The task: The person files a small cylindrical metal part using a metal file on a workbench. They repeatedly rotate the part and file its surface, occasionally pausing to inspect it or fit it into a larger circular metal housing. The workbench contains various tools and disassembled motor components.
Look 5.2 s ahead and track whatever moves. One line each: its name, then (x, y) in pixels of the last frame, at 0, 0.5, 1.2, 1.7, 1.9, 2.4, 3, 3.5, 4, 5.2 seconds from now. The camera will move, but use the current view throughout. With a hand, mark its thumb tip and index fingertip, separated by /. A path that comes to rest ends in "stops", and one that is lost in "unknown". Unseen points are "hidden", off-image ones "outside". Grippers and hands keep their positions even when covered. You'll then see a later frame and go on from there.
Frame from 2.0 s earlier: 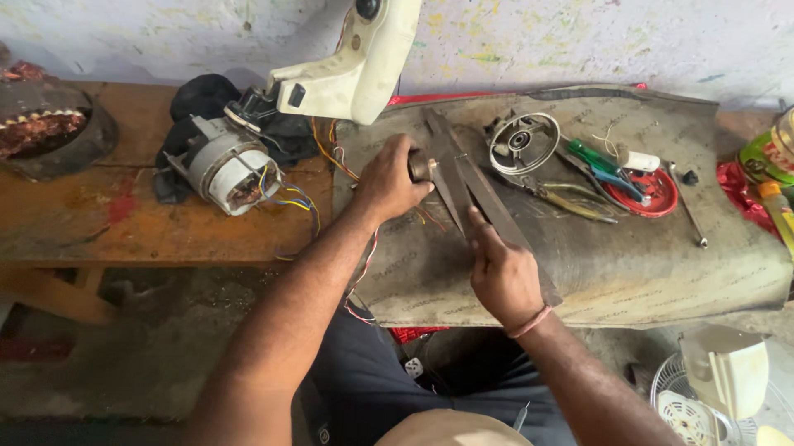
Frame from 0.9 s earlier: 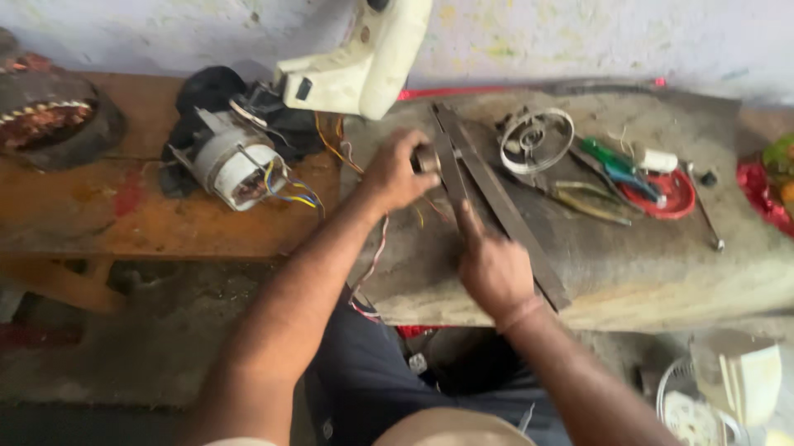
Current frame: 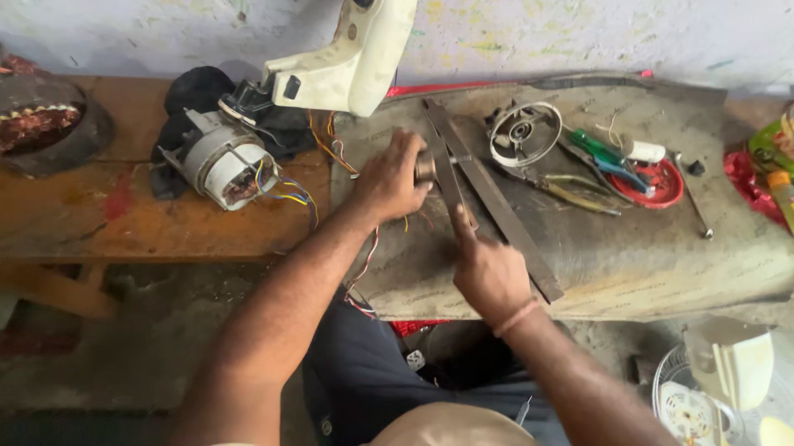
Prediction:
cylindrical metal rotor with shaft: (423, 166) (431, 168) (431, 168) (433, 167) (433, 168) (436, 175) (428, 170) (428, 167) (431, 165) (423, 158)
flat metal file with pointed tang: (450, 188) (448, 148) (445, 144) (446, 140) (447, 142) (445, 143) (440, 139) (442, 153) (448, 143) (454, 180)
left hand: (426, 185)/(418, 148) (407, 169)/(407, 115) (399, 177)/(397, 165) (377, 176)/(373, 167) (365, 125)/(356, 127) (432, 182)/(429, 154) (436, 186)/(425, 149) (437, 187)/(419, 148) (439, 186)/(421, 145) (434, 173)/(418, 144)
right hand: (456, 240)/(454, 189) (455, 188)/(449, 156) (451, 185)/(450, 154) (452, 186)/(453, 153) (453, 185)/(453, 154) (456, 185)/(451, 156) (446, 189)/(445, 154) (452, 212)/(451, 167) (455, 203)/(456, 160) (470, 228)/(468, 190)

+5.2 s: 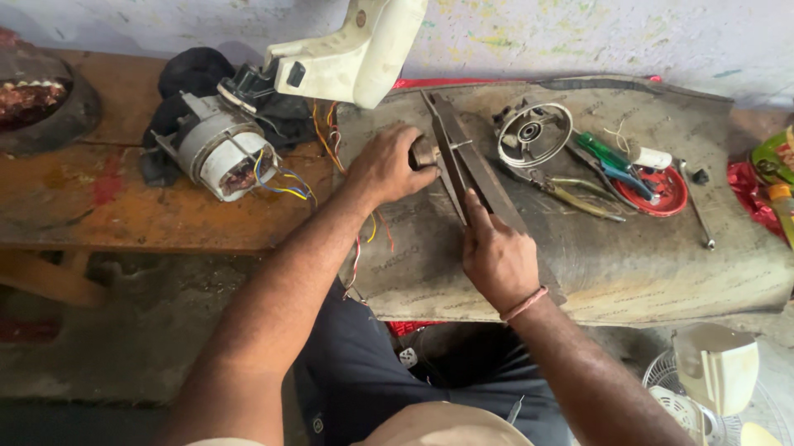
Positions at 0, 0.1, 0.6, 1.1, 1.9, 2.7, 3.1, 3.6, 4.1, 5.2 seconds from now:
flat metal file with pointed tang: (454, 177) (457, 180) (449, 182) (448, 177) (440, 154) (444, 174) (439, 155) (480, 142) (470, 179) (442, 152)
left hand: (432, 169)/(416, 138) (432, 168)/(416, 135) (430, 173)/(415, 133) (433, 163)/(415, 138) (425, 166)/(411, 124) (428, 160)/(413, 132) (427, 167)/(413, 129) (428, 187)/(420, 138) (435, 182)/(421, 141) (433, 161)/(421, 138)
right hand: (469, 228)/(468, 189) (469, 235)/(471, 191) (461, 231)/(457, 183) (459, 227)/(455, 178) (453, 200)/(443, 154) (460, 222)/(453, 172) (454, 204)/(445, 155) (475, 177)/(482, 140) (484, 235)/(486, 196) (454, 203)/(453, 160)

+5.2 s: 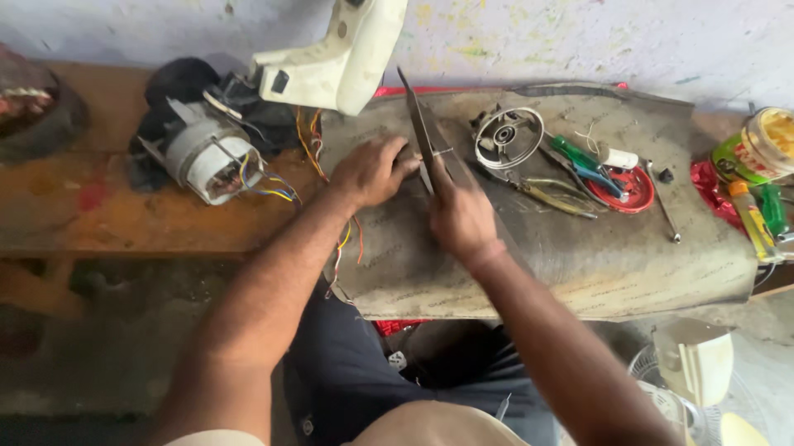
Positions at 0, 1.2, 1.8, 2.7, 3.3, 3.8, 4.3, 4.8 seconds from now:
cylindrical metal rotor with shaft: (407, 159) (403, 156) (401, 148) (403, 155) (402, 162) (406, 156) (400, 143) (405, 158)
flat metal file with pointed tang: (426, 149) (436, 192) (459, 120) (441, 186) (422, 154) (422, 138) (422, 130) (418, 132)
left hand: (418, 158)/(406, 137) (413, 155)/(399, 133) (415, 179)/(398, 121) (415, 171)/(403, 140) (412, 169)/(401, 146) (414, 182)/(405, 138) (414, 162)/(401, 134) (410, 172)/(404, 128)
right hand: (438, 197)/(436, 157) (446, 233)/(443, 191) (454, 186)/(471, 145) (453, 234)/(453, 192) (432, 206)/(432, 162) (428, 192)/(431, 149) (422, 181)/(428, 138) (426, 157)/(426, 127)

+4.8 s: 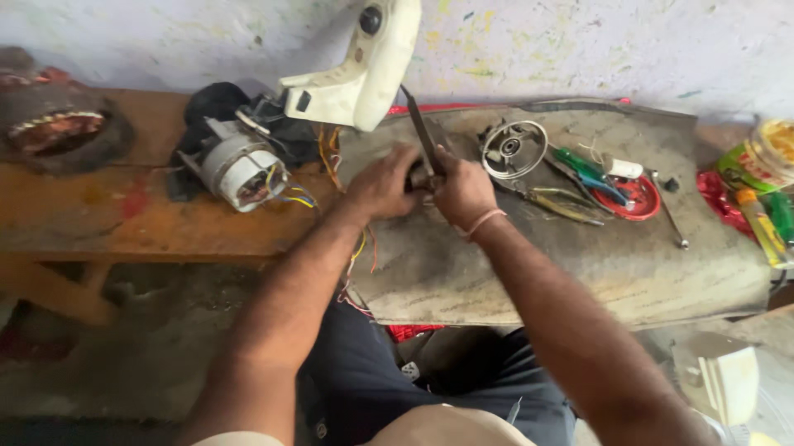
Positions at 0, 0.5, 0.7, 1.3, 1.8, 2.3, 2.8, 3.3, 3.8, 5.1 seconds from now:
flat metal file with pointed tang: (429, 151) (479, 201) (475, 203) (468, 206) (468, 206) (468, 206) (473, 203) (509, 244) (486, 192) (463, 199)
left hand: (423, 190)/(417, 148) (428, 196)/(418, 160) (430, 187)/(417, 152) (439, 184)/(428, 150) (440, 190)/(428, 152) (443, 194)/(429, 154) (436, 198)/(428, 159) (437, 193)/(423, 155) (438, 197)/(422, 159) (434, 199)/(423, 159)
right hand: (437, 174)/(436, 147) (483, 250)/(487, 226) (480, 238)/(484, 217) (441, 161)/(443, 165) (449, 171)/(449, 167) (445, 168)/(447, 174) (464, 238)/(485, 224) (499, 283)/(498, 266) (491, 247)/(501, 200) (472, 243)/(467, 195)

